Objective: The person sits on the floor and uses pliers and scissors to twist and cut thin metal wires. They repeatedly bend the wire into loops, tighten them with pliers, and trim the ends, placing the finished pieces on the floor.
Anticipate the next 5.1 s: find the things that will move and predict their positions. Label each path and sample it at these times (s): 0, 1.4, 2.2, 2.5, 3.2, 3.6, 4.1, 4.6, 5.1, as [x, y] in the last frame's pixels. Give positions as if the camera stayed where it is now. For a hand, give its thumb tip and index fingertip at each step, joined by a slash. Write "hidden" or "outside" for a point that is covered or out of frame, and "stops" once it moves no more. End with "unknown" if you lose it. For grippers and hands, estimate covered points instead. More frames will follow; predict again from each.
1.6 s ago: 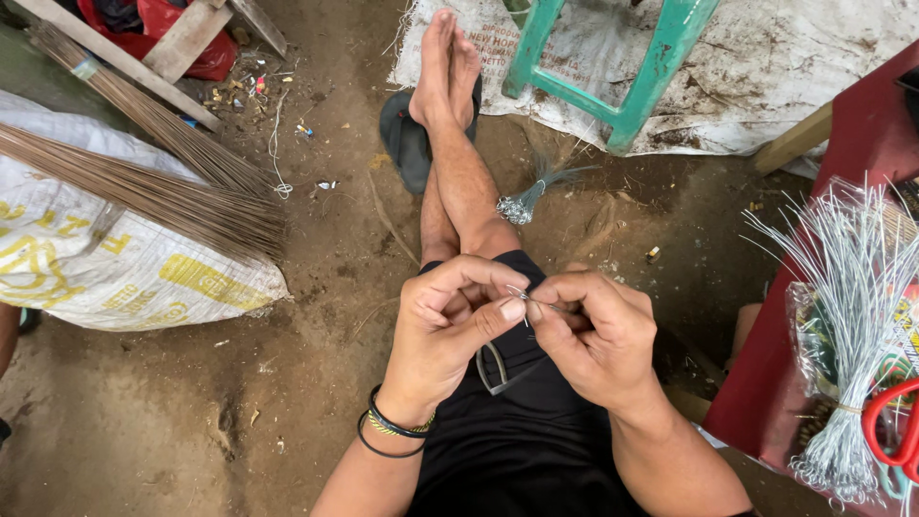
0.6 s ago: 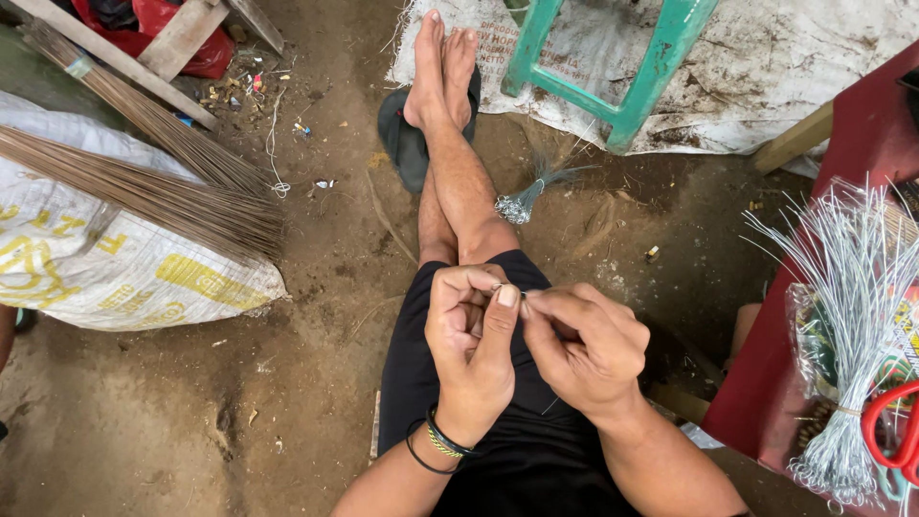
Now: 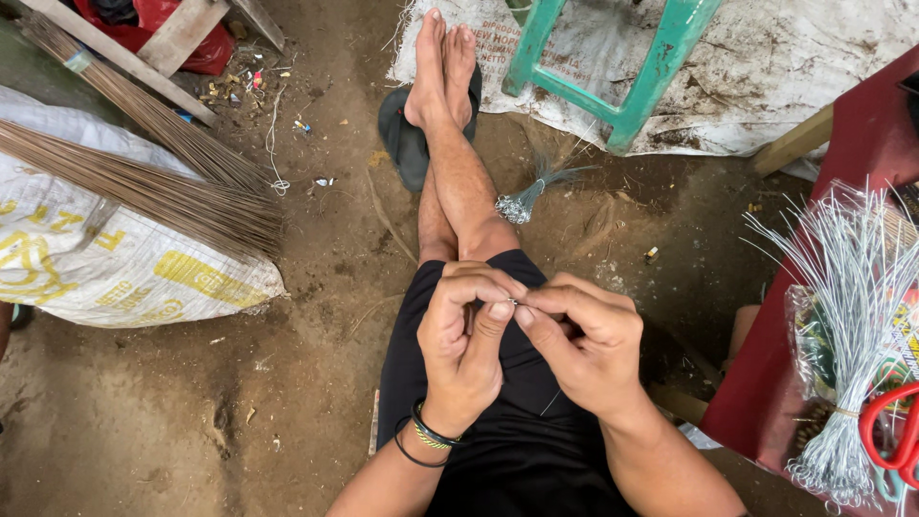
thin silver looped wire strands: [515, 303] [523, 300] [519, 309] [516, 300] [524, 330] [525, 310] [510, 280] [507, 278] [511, 307]
left hand: [510, 299]/[503, 293] [513, 298]/[502, 287] [520, 320]/[495, 289] [513, 304]/[490, 284] [530, 349]/[539, 313] [528, 316]/[522, 307] [507, 284]/[503, 286] [504, 297]/[504, 282] [510, 317]/[494, 306]
right hand: [523, 308]/[521, 298] [529, 302]/[534, 294] [531, 316]/[542, 315] [522, 307]/[539, 305] [545, 336]/[556, 330] [545, 320]/[549, 318] [521, 289]/[526, 294] [522, 287]/[530, 290] [520, 310]/[528, 310]

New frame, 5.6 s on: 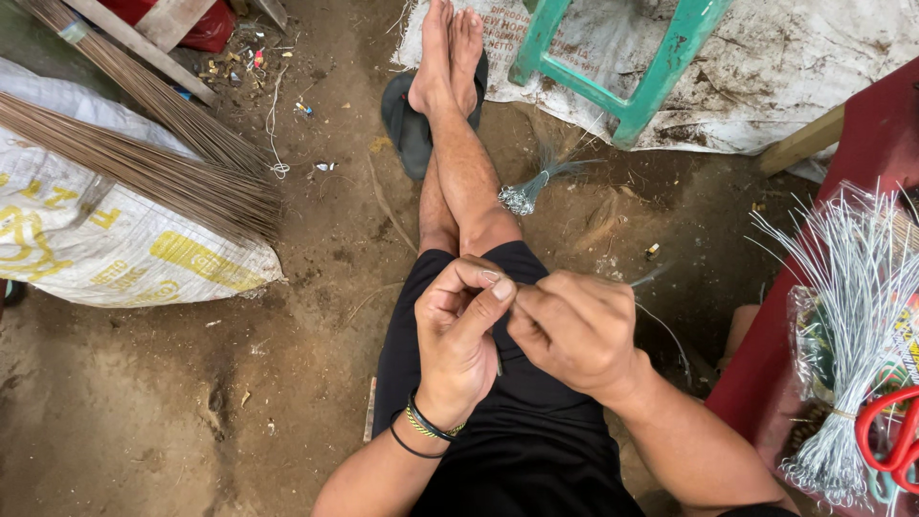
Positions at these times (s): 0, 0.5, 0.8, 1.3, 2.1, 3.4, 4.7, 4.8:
thin silver looped wire strands: [514, 284] [595, 199] [540, 156] [529, 144] [583, 169] [588, 173] [633, 206] [645, 215]
gray metal pliers: [498, 363] [498, 363] [498, 363] [471, 316] [516, 331] [543, 305] [546, 315] [546, 316]
left hand: [504, 289]/[496, 288] [493, 283]/[495, 274] [478, 270]/[479, 267] [468, 266]/[469, 262] [495, 293]/[491, 287] [525, 299]/[520, 295] [530, 322]/[524, 338] [531, 325]/[526, 339]
right hand: [515, 292]/[527, 293] [531, 287]/[521, 267] [520, 261]/[539, 227] [466, 360]/[462, 334] [521, 351]/[507, 320] [533, 306]/[539, 290] [521, 314]/[538, 290] [522, 316]/[540, 290]

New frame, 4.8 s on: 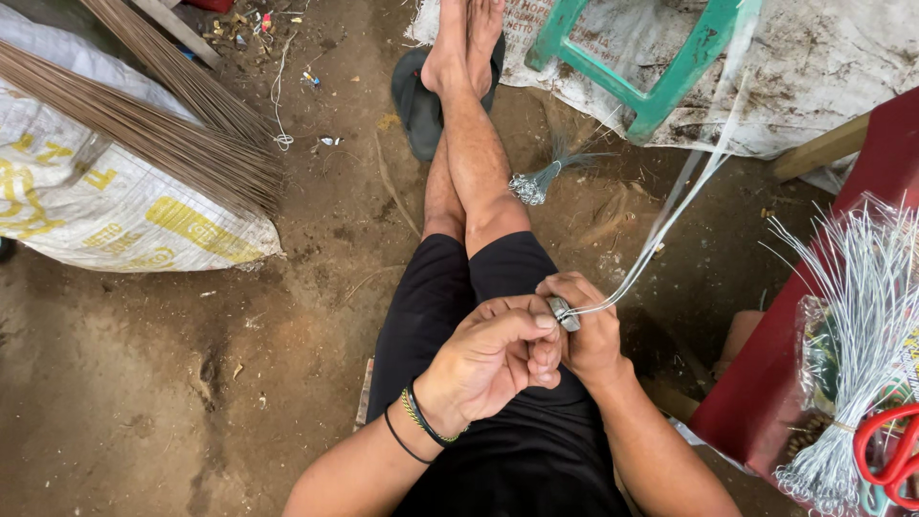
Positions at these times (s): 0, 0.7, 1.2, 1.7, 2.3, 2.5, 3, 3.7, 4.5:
thin silver looped wire strands: [672, 213] [653, 228] [642, 244] [646, 257] [672, 261] [675, 265] [682, 304] [676, 274] [643, 234]
gray metal pliers: [563, 312] [562, 310] [559, 310] [567, 310] [574, 321] [575, 326] [586, 341] [585, 332] [572, 313]
left hand: [545, 320]/[538, 333] [545, 312]/[545, 323] [545, 311]/[541, 316] [550, 303]/[553, 309] [557, 330]/[561, 347] [562, 341]/[565, 357] [572, 353]/[575, 369] [576, 359]/[575, 364] [557, 318]/[556, 326]
right hand: [532, 308]/[553, 283] [541, 310]/[551, 293] [543, 311]/[546, 299] [538, 320]/[545, 304] [543, 320]/[555, 288] [548, 319]/[558, 290] [556, 334]/[568, 304] [552, 313]/[564, 294] [535, 322]/[543, 303]

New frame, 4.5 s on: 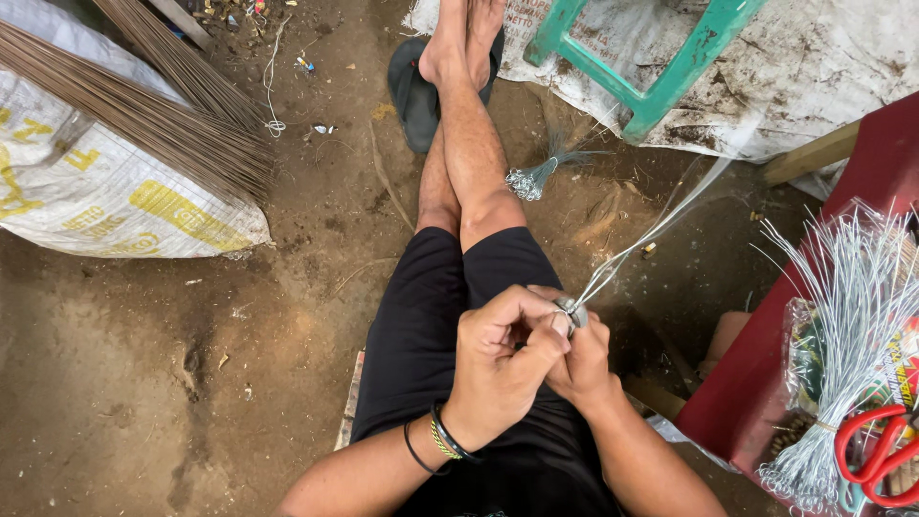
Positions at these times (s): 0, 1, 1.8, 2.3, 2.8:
thin silver looped wire strands: [649, 237] [634, 239] [644, 280] [571, 305] [562, 290]
gray metal pliers: [573, 313] [565, 311] [506, 382] [537, 386] [537, 386]
left hand: [561, 319]/[560, 327] [551, 311]/[546, 315] [528, 291]/[527, 309] [543, 294]/[543, 313] [573, 299]/[572, 290]
right hand: [535, 322]/[544, 303] [533, 319]/[540, 302] [504, 406]/[513, 372] [582, 306]/[591, 288] [572, 307]/[570, 309]

